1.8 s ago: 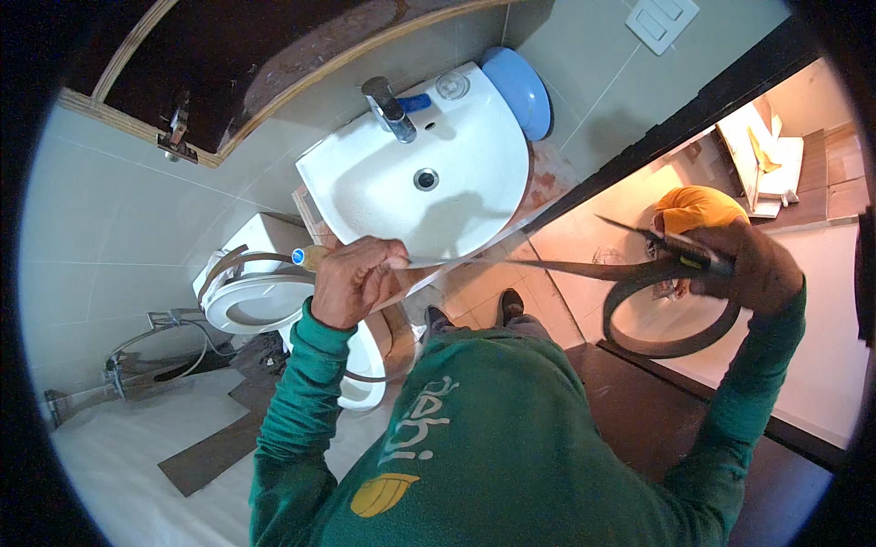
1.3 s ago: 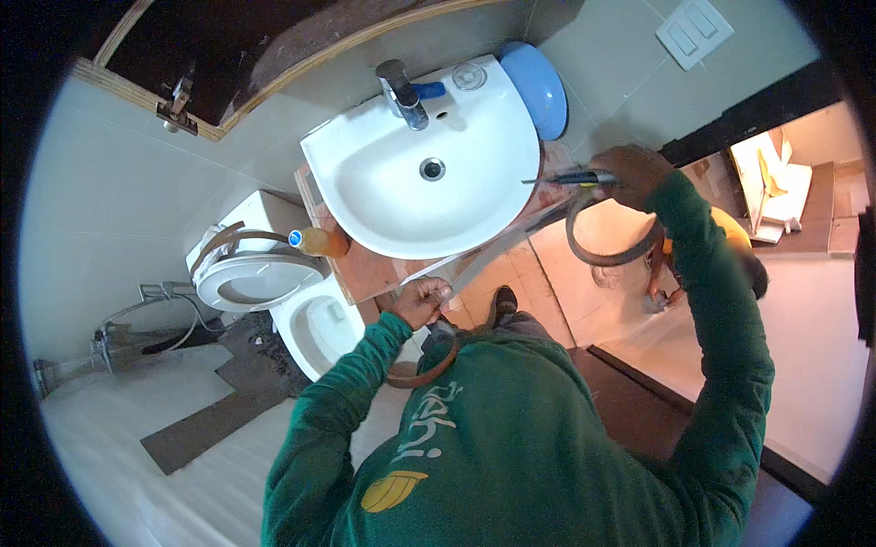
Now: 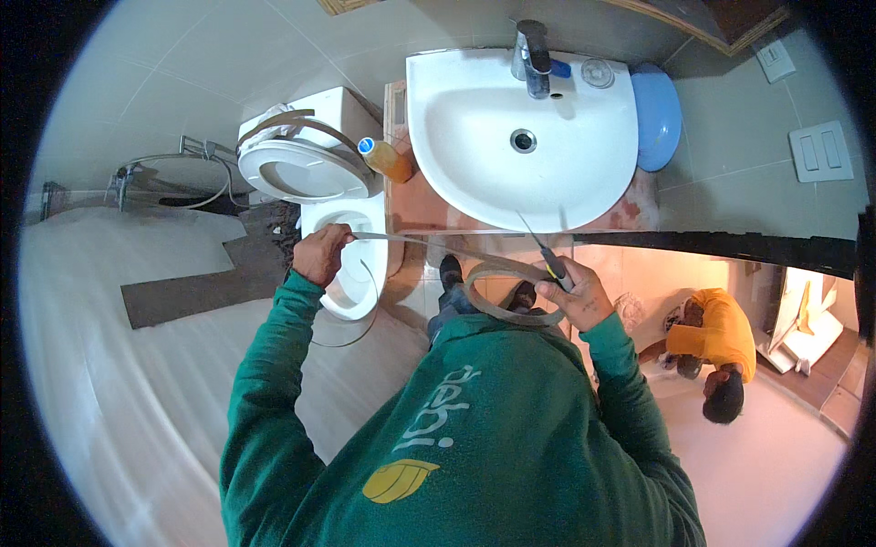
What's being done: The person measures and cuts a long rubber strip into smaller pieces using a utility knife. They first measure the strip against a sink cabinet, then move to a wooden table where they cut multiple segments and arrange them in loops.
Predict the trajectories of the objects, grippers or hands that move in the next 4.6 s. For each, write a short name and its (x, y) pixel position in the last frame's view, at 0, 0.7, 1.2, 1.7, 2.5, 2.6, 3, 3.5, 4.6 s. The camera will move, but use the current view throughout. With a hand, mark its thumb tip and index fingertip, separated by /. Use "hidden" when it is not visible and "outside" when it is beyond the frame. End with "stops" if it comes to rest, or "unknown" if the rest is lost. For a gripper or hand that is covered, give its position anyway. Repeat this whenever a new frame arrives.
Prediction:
coiled roll of brown edging strip: (513, 291) (611, 290) (649, 230) (598, 152) (555, 150) (551, 190) (433, 198) (286, 333) (190, 308)
black and silver utility knife: (552, 261) (655, 259) (652, 162) (608, 69) (634, 127) (644, 140) (545, 150) (250, 156) (174, 88)
curved cut lengths of brown edging strip: (298, 122) (298, 122) (298, 122) (298, 122) (298, 122) (298, 122) (298, 122) (298, 122) (170, 97)
left hand: (346, 238)/(347, 232) (448, 268)/(447, 268) (486, 252)/(481, 259) (450, 248)/(449, 254) (386, 170)/(382, 156) (372, 183)/(369, 172) (322, 218)/(330, 213) (210, 319)/(213, 308) (176, 251)/(186, 240)
right hand: (538, 285)/(543, 266) (643, 271)/(657, 266) (659, 189)/(671, 173) (616, 98)/(609, 101) (611, 138)/(595, 131) (620, 171)/(599, 160) (525, 226)/(517, 188) (240, 181)/(255, 163) (179, 123)/(200, 102)

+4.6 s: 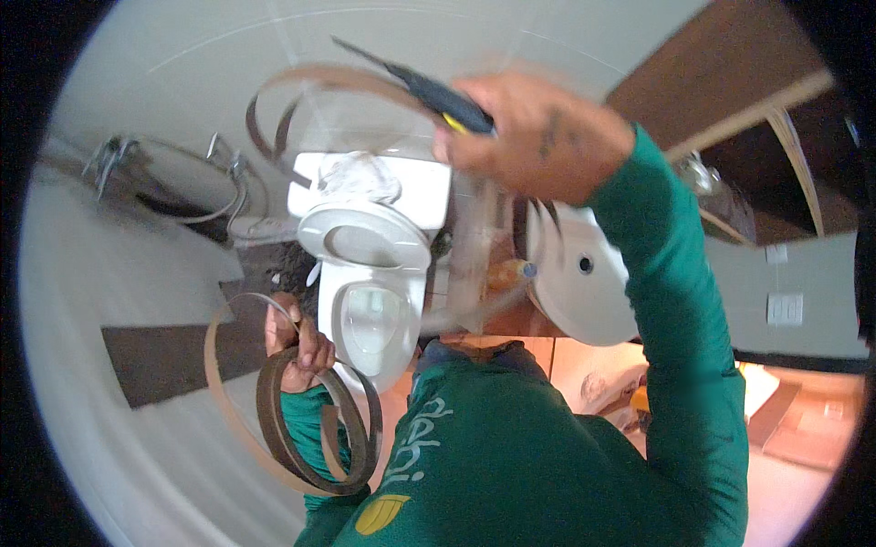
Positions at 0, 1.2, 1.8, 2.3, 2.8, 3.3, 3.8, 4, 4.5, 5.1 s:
coiled roll of brown edging strip: (315, 417) (374, 396) (365, 372) (467, 341) (650, 392) (654, 401) (679, 379) (685, 376) (706, 319) (694, 252)
black and silver utility knife: (438, 98) (587, 262) (538, 270) (608, 355) (701, 476) (733, 412) (779, 384) (793, 385) (803, 364) (800, 300)
curved cut lengths of brown edging strip: (328, 78) (521, 224) (496, 232) (581, 326) (722, 425) (740, 390) (787, 368) (799, 367) (807, 334) (796, 266)
bottle of orange liquid with blue cap: (509, 275) (509, 275) (526, 273) (599, 373) (700, 468) (735, 408) (780, 383) (793, 382) (802, 356) (797, 288)
left hand: (285, 329)/(291, 310) (392, 297)/(409, 286) (385, 289)/(405, 282) (518, 282)/(519, 292) (678, 377)/(668, 377) (669, 390)/(664, 391) (690, 367)/(687, 362) (697, 364)/(696, 357) (714, 303)/(711, 297) (697, 235)/(694, 228)
right hand: (440, 164)/(470, 154) (553, 297)/(558, 255) (516, 289)/(524, 262) (590, 399)/(593, 360) (693, 470)/(696, 462) (730, 406)/(723, 415) (775, 380)/(772, 390) (787, 379)/(785, 387) (801, 353)/(799, 356) (796, 289)/(795, 294)

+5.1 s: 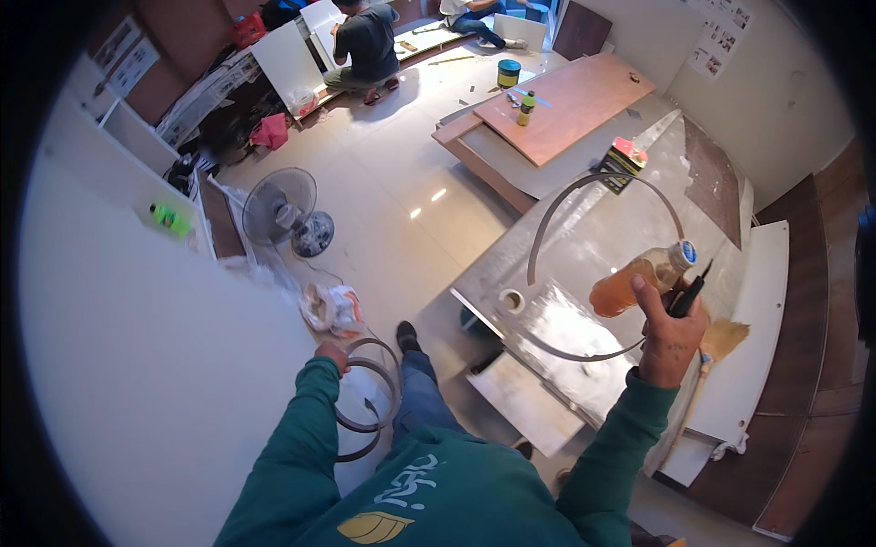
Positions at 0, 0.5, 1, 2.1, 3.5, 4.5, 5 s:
coiled roll of brown edging strip: (363, 397) (267, 325) (287, 165) outside (555, 37) (548, 32) (546, 30)
black and silver utility knife: (690, 293) (517, 121) (525, 64) (539, 55) (558, 106) (606, 58) (589, 100)
curved cut lengths of brown edging strip: (595, 178) (487, 93) (536, 52) (578, 62) (586, 136) (639, 89) (614, 110)
bottle of orange liquid with blue cap: (638, 282) (503, 127) (518, 75) (544, 62) (560, 116) stops
left hand: (345, 373)/(337, 363) (245, 286)/(247, 295) (273, 134)/(274, 140) outside (573, 44)/(570, 45) (563, 38)/(559, 39) (560, 35)/(556, 36)
right hand: (640, 283)/(656, 277) (503, 118)/(519, 127) (519, 65)/(531, 75) (546, 59)/(550, 68) (558, 116)/(556, 129) (609, 71)/(610, 77) (587, 106)/(582, 112)

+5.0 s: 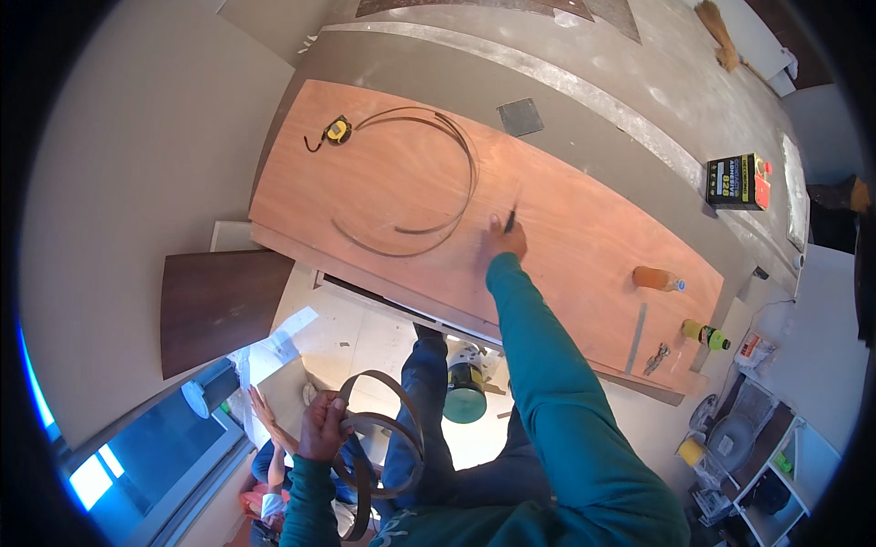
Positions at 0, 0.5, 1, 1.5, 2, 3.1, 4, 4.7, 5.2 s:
coiled roll of brown edging strip: (378, 449) (394, 425) (479, 421) (465, 399) (511, 318) (605, 378) (607, 262) (601, 250) (606, 253)
black and silver utility knife: (511, 222) (552, 244) (552, 244) (552, 244) (552, 244) (552, 244) (550, 254) (507, 288) (504, 286)
left hand: (341, 401)/(347, 404) (360, 361)/(363, 369) (508, 346)/(497, 352) (500, 332)/(489, 340) (529, 268)/(523, 277) (437, 251)/(458, 252) (483, 286)/(476, 289) (492, 284)/(485, 291) (495, 292)/(487, 296)
right hand: (491, 220)/(506, 226) (558, 430)/(560, 434) (537, 505)/(532, 503) (553, 476)/(550, 477) (568, 457)/(566, 461) (629, 361)/(630, 340) (548, 228)/(555, 213) (501, 293)/(510, 282) (497, 292)/(508, 283)

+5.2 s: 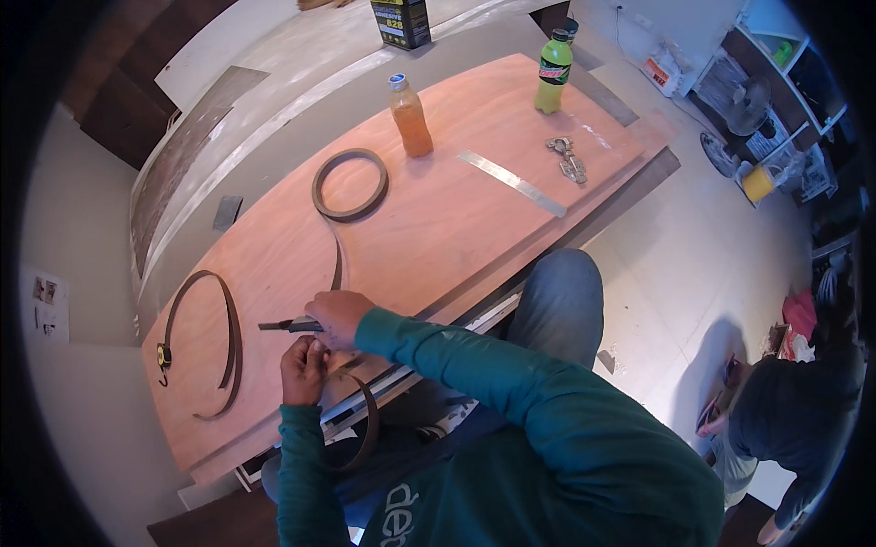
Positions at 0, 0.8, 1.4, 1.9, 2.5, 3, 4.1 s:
coiled roll of brown edging strip: (350, 185) (327, 195) (327, 192) (324, 196) (330, 194) (324, 199) (319, 199)
black and silver utility knife: (301, 325) (444, 224) stops
steel ruler: (512, 183) (512, 183) (512, 183) (512, 183) (533, 183) (347, 331) (309, 344)
left hand: (318, 341)/(324, 354) (295, 335)/(306, 343) (295, 320)/(302, 332) (305, 325)/(314, 333) (315, 336)/(322, 346) (313, 322)/(315, 330) (304, 315)/(308, 320)
right hand: (320, 339)/(320, 321) (368, 357)/(340, 328) outside (541, 189)/(566, 180) (552, 199)/(571, 200) (358, 344)/(364, 345) (326, 347)/(318, 329)

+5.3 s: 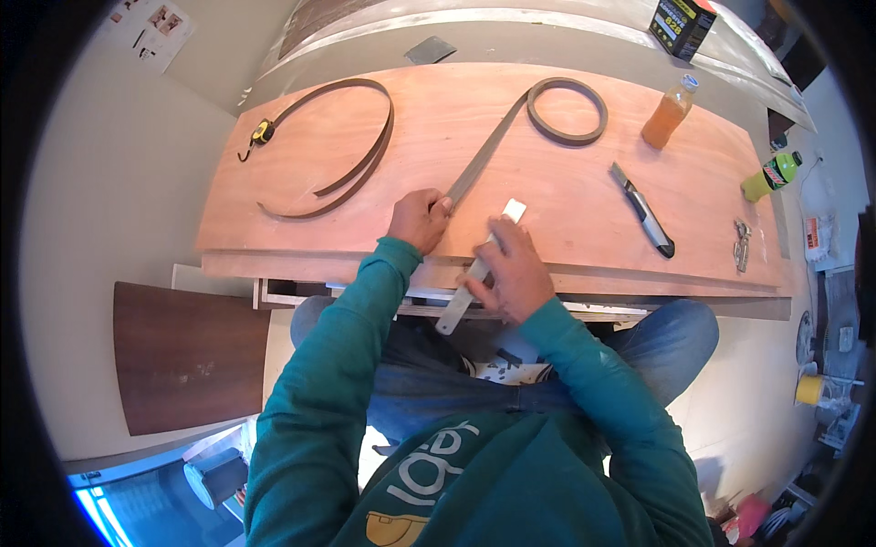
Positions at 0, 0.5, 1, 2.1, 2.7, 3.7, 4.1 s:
coiled roll of brown edging strip: (567, 112) (567, 111) (583, 122) (566, 134) (560, 130) stops
black and silver utility knife: (645, 213) (645, 213) (645, 213) (451, 240) (445, 238) (445, 241) (454, 244)
steel ruler: (480, 267) (490, 255) (665, 196) (667, 207) stops
left hand: (447, 197)/(443, 210) (448, 197)/(443, 209) (445, 220)/(438, 235) (435, 237)/(419, 239) (431, 235)/(418, 236) (423, 238)/(409, 245) (427, 237)/(410, 241)
right hand: (466, 283)/(475, 251) (531, 257)/(544, 242) (688, 219)/(700, 219) (465, 257)/(478, 250) (465, 259)/(471, 250) (468, 264)/(473, 258) (469, 261)/(484, 255)

